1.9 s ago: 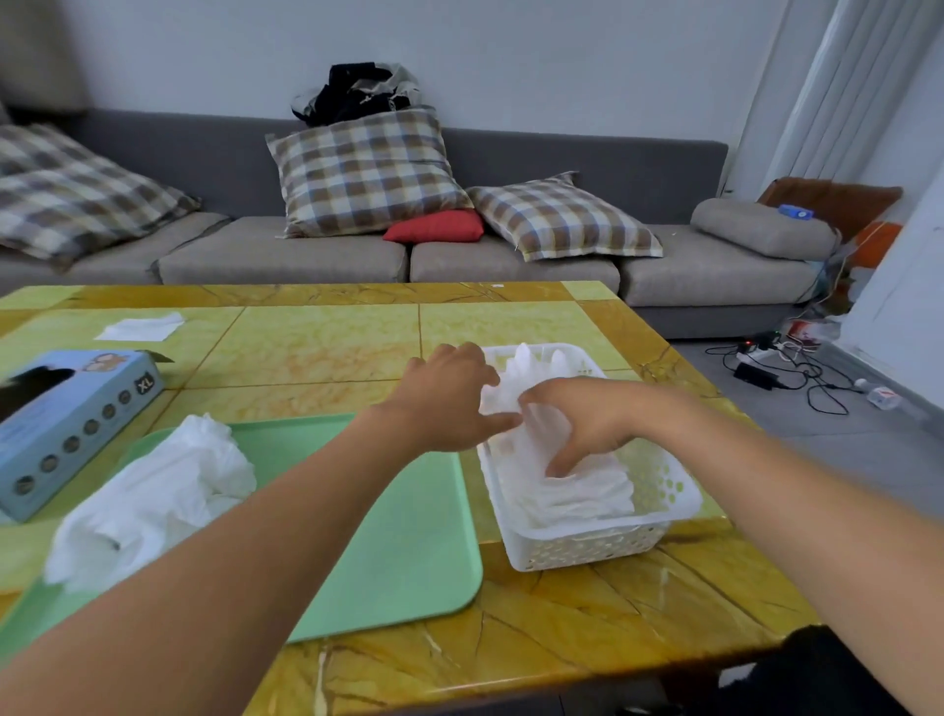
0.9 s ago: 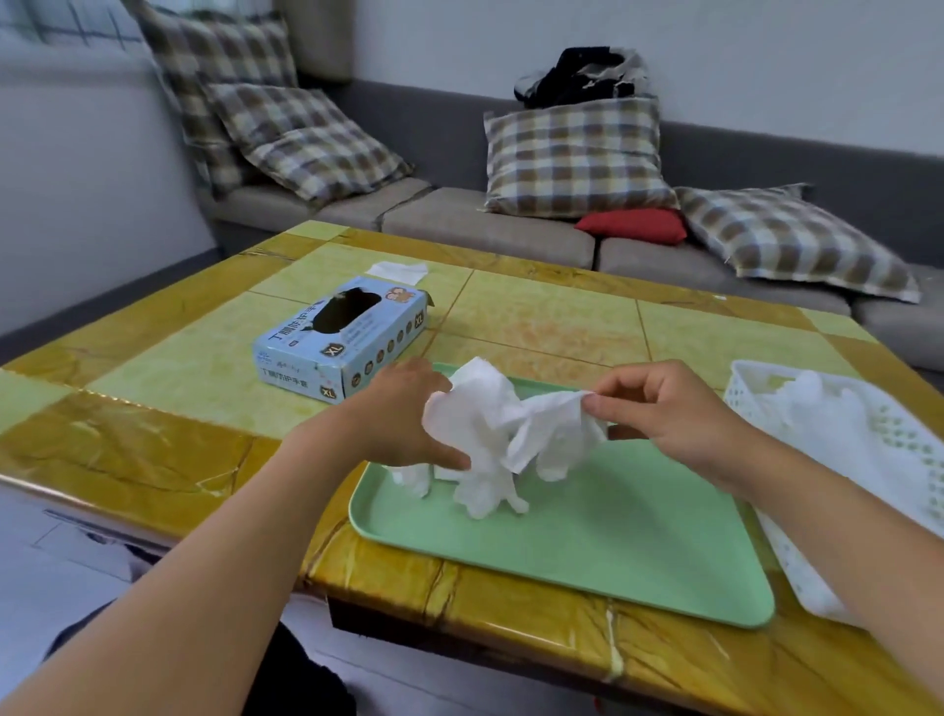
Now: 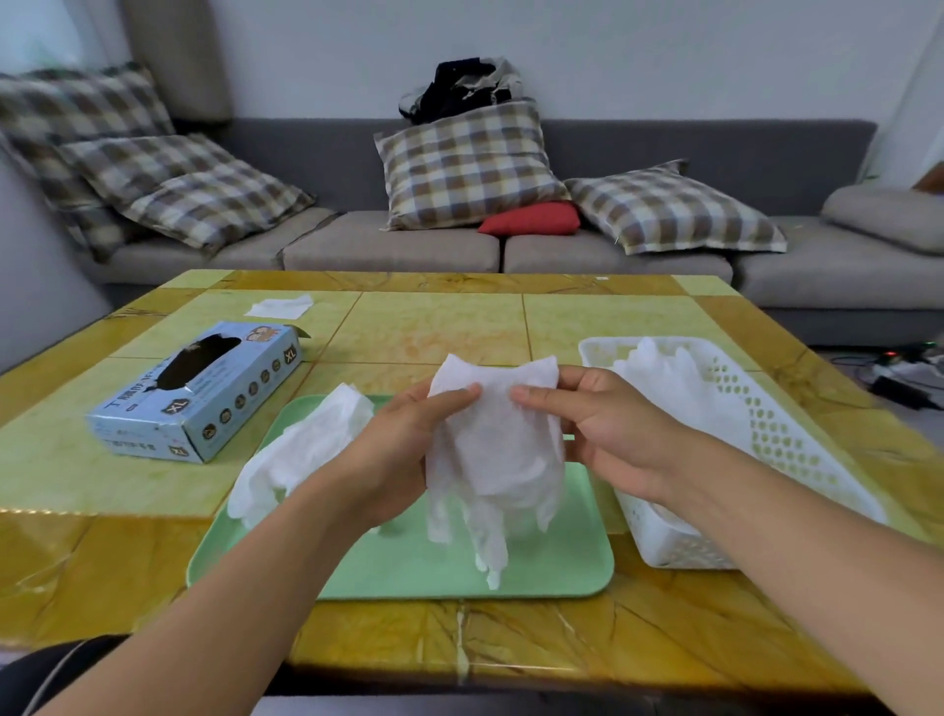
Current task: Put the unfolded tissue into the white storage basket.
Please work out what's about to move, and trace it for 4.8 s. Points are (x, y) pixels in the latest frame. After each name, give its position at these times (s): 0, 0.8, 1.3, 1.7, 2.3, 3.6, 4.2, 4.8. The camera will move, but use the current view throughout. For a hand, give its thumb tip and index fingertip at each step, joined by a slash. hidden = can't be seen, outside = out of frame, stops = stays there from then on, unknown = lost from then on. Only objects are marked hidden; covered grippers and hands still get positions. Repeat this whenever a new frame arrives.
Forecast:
white disposable glove: (496, 450) (491, 462) (502, 466) (504, 523) stops
white disposable glove: hidden hidden hidden hidden (300, 471) (495, 417) (500, 293) (494, 450)
left hand: (478, 389)/(505, 389) (461, 531)/(471, 526) (510, 561)/(486, 541) (396, 428)/(403, 431) (260, 428)/(272, 416) (458, 353)/(462, 356) (507, 268)/(504, 246) (480, 507)/(493, 502)
right hand: (514, 393)/(502, 392) (536, 495)/(522, 506) (540, 541)/(544, 547) (423, 475)/(424, 458) (323, 408)/(327, 402) (517, 372)/(502, 368) (520, 292)/(532, 291) (586, 497)/(575, 508)

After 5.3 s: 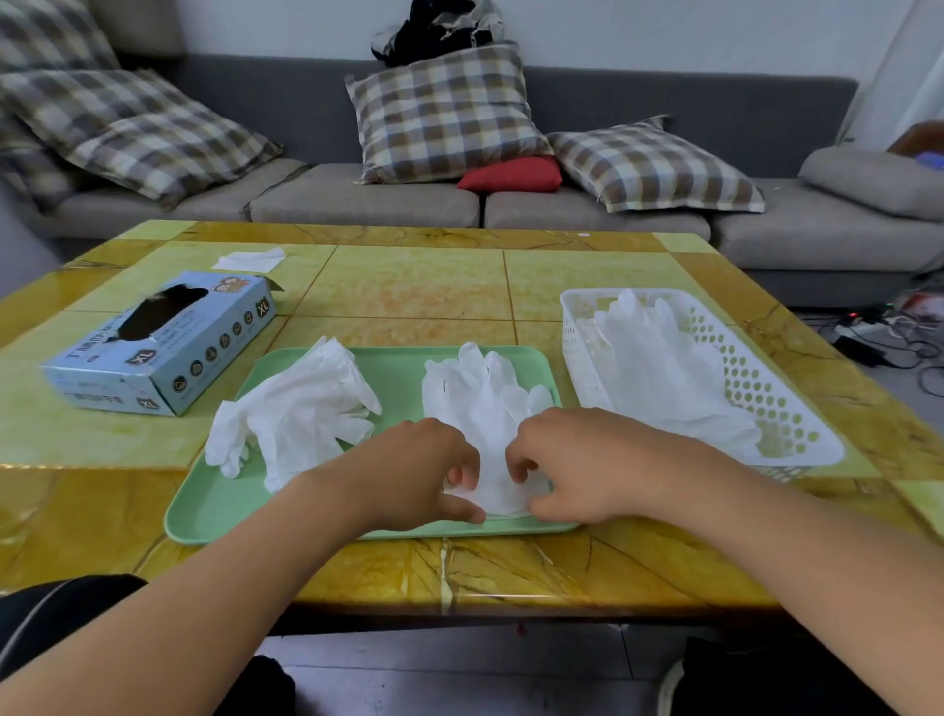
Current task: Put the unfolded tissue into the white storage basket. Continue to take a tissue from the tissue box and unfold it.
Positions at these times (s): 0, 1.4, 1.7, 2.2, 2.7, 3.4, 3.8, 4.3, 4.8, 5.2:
white disposable glove: hidden (707, 293) (719, 120) (680, 348) (661, 394) hidden hidden hidden hidden hidden
white disposable glove: (485, 416) (716, 278) (739, 102) (682, 340) (667, 384) (646, 353) stops
white disposable glove: hidden hidden hidden hidden hidden hidden (302, 421) (342, 424) (362, 379) (429, 360)
left hand: (488, 513)/(473, 485) (679, 140)/(691, 150) (729, 30)/(732, 39) (664, 412)/(681, 405) (652, 391)/(633, 340) (375, 370)/(386, 359) (287, 465)/(281, 382) (329, 445)/(317, 360) (319, 447)/(319, 348) (409, 295)/(437, 334)
right hand: (531, 499)/(516, 481) (734, 155)/(705, 161) (768, 46)/(756, 46) (742, 397)/(716, 397) (669, 427)/(632, 328) (380, 387)/(375, 354) (319, 430)/(320, 400) (323, 380)/(335, 390) (393, 340)/(402, 352) (417, 320)/(414, 300)

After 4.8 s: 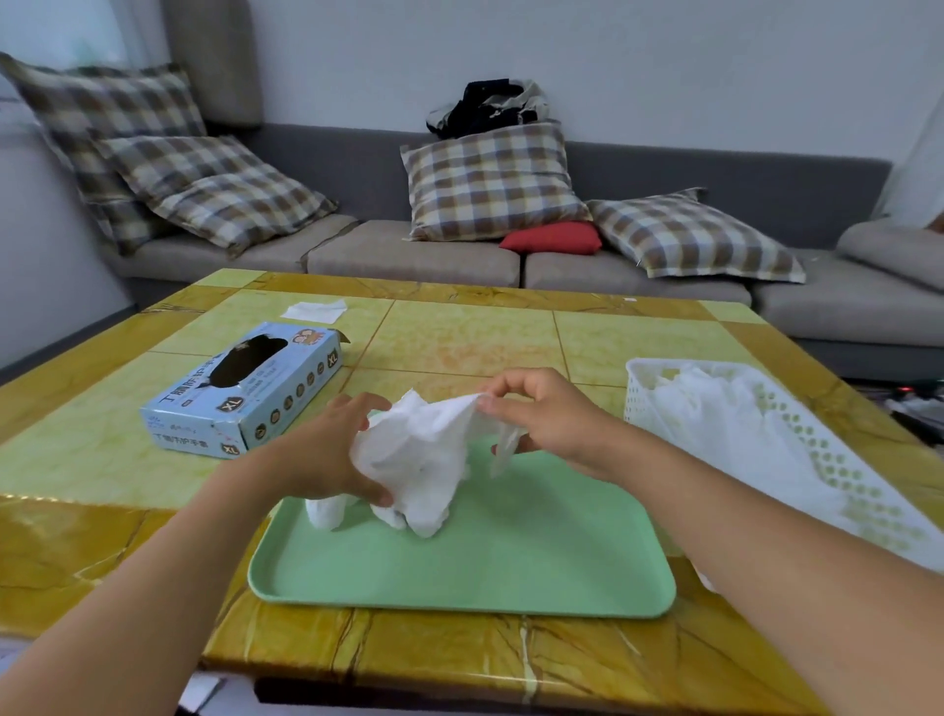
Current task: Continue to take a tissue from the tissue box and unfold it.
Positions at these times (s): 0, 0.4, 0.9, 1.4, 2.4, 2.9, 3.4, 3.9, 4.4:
white disposable glove: (440, 440) (518, 429) (538, 462) (558, 299) (550, 542) stops
white disposable glove: hidden hidden hidden hidden (392, 472) (401, 456) (498, 379) (543, 426) (570, 419)
left hand: (395, 506)/(395, 405) (508, 367)/(521, 402) (540, 425)/(539, 385) (560, 263)/(566, 261) (336, 413)/(326, 395) (323, 426)/(342, 393) (372, 467)/(401, 436) (541, 376)/(558, 395) (530, 354)/(552, 358)
right hand: (477, 404)/(485, 418) (510, 390)/(507, 370) (550, 428)/(523, 426) (578, 277)/(588, 268) (379, 409)/(378, 391) (406, 388)/(408, 388) (524, 310)/(513, 310) (574, 376)/(558, 359) (584, 357)/(566, 346)

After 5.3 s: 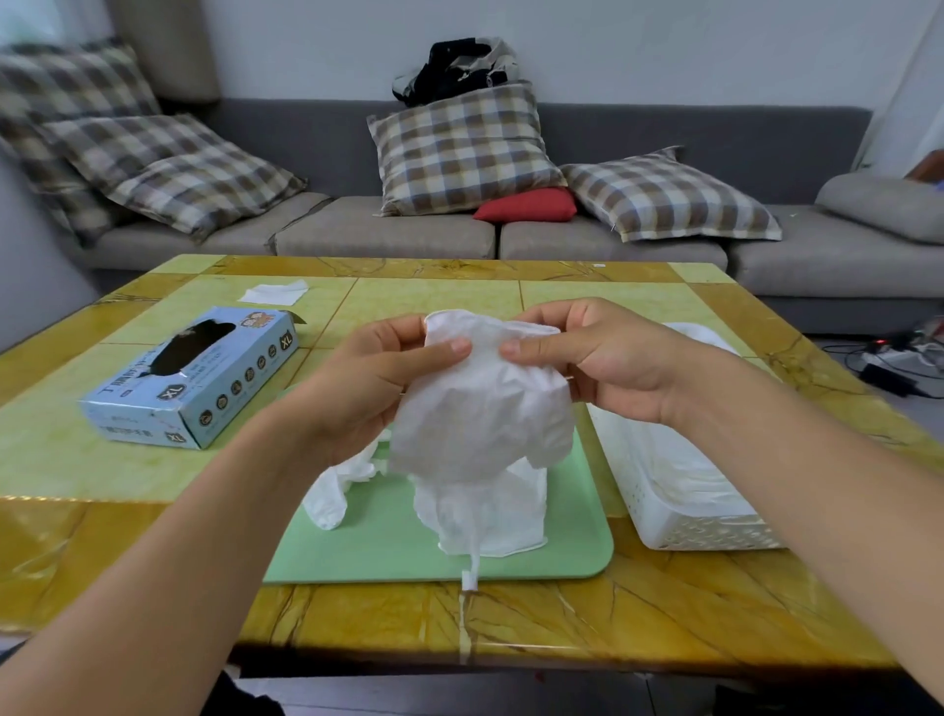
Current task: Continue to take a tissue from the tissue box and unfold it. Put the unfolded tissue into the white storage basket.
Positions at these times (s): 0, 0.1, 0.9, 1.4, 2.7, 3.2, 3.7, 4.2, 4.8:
white disposable glove: (499, 514) (499, 514) (499, 514) (499, 514) (609, 340) (763, 391) (701, 297) (720, 406) hidden
white disposable glove: (479, 413) (470, 434) (480, 429) (488, 449) (602, 333) (760, 382) (700, 292) (716, 399) (671, 424)
left hand: (463, 349)/(475, 341) (470, 352)/(470, 353) (459, 482)/(461, 481) (461, 521)/(469, 510) (623, 269)/(618, 249) (727, 209)/(741, 240) (680, 343)/(672, 345) (691, 479)/(705, 474) (648, 399)/(635, 373)
right hand: (505, 356)/(499, 347) (498, 364)/(492, 358) (518, 479)/(499, 490) (521, 530)/(507, 531) (658, 269)/(626, 277) (798, 232)/(753, 244) (742, 323)/(728, 310) (772, 483)/(755, 483) (656, 424)/(637, 365)

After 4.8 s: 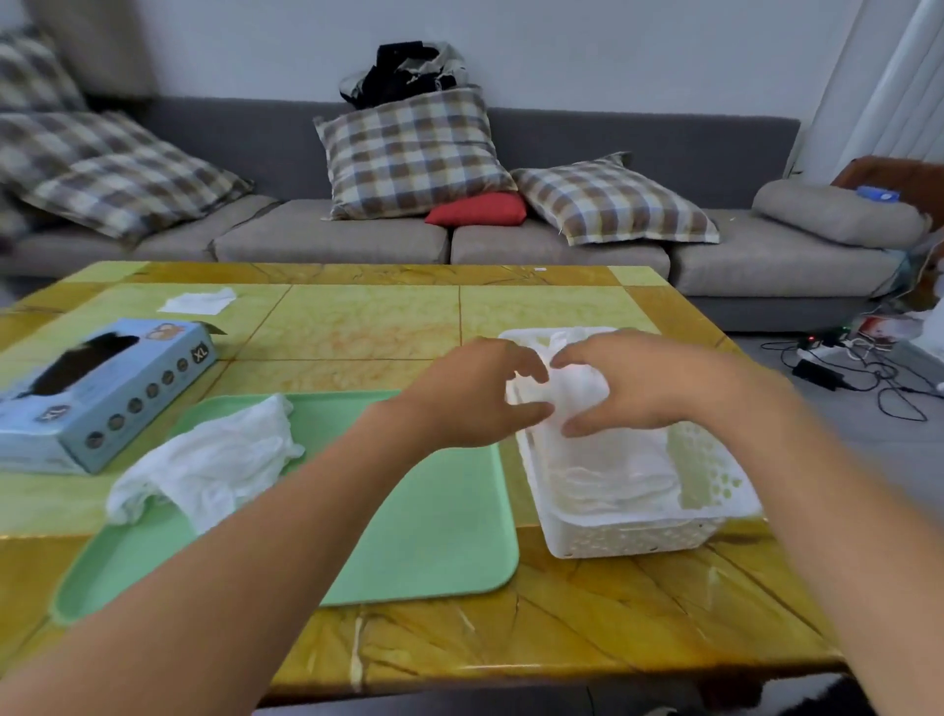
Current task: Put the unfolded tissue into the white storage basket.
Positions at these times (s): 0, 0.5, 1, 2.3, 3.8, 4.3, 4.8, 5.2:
white disposable glove: hidden (206, 474) (257, 490) (394, 430) (392, 384) (387, 489) (393, 514) (393, 514)
white disposable glove: hidden hidden hidden (154, 489) (154, 489) (154, 489) (154, 489) (127, 505)
left hand: (550, 407)/(542, 380) (143, 479)/(168, 428) (213, 512)/(230, 453) (376, 417)/(383, 383) (360, 399)/(372, 386) (363, 530)/(379, 533) (247, 426)/(225, 378) (222, 512)/(212, 409)
right hand: (559, 432)/(548, 371) (173, 482)/(198, 464) (290, 529)/(294, 533) (377, 388)/(381, 369) (414, 388)/(429, 394) (418, 570)/(422, 543) (369, 451)/(384, 463) (199, 455)/(224, 433)

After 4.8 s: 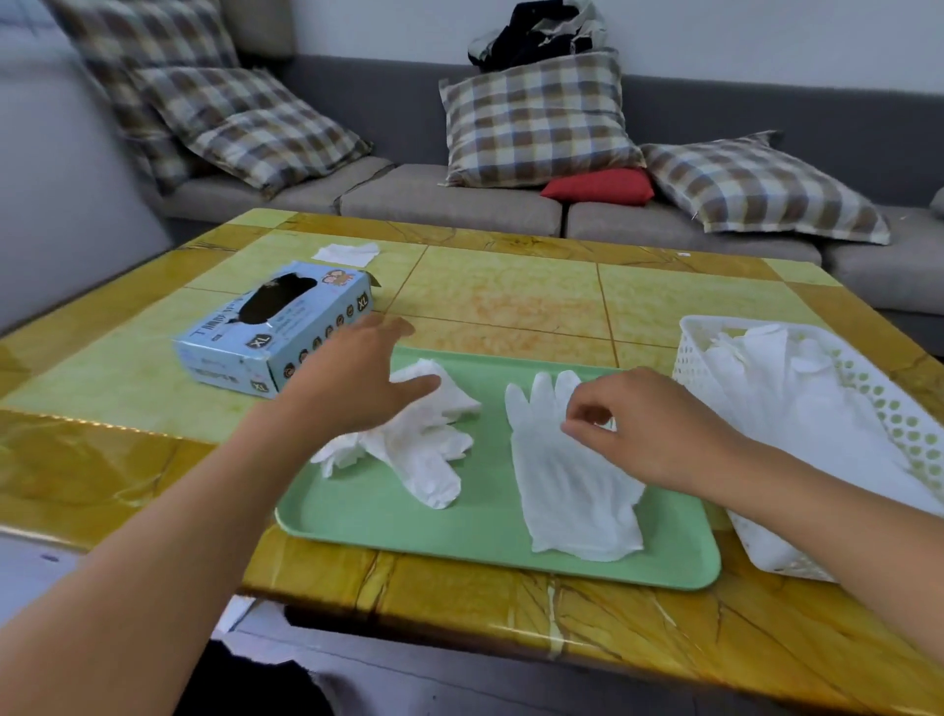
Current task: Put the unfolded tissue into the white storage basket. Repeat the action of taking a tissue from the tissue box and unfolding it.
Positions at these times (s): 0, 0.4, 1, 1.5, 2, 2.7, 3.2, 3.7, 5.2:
white disposable glove: (417, 435) (409, 438) (401, 405) (542, 332) (675, 389) (667, 374) (756, 370) (657, 350) (690, 341)
left hand: (441, 377)/(415, 327) (403, 456)/(392, 356) (404, 471)/(402, 364) (383, 394)/(408, 388) (640, 380)/(603, 318) (590, 388)/(592, 315) (680, 410)/(652, 340) (553, 316)/(610, 339) (611, 312)/(615, 298)
right hand: (563, 421)/(574, 436) (385, 398)/(397, 381) (447, 352)/(448, 350) (590, 272)/(576, 283) (633, 324)/(604, 327) (692, 346)/(696, 275) (681, 344)/(643, 284) (647, 373)/(620, 345) (666, 318)/(660, 293)

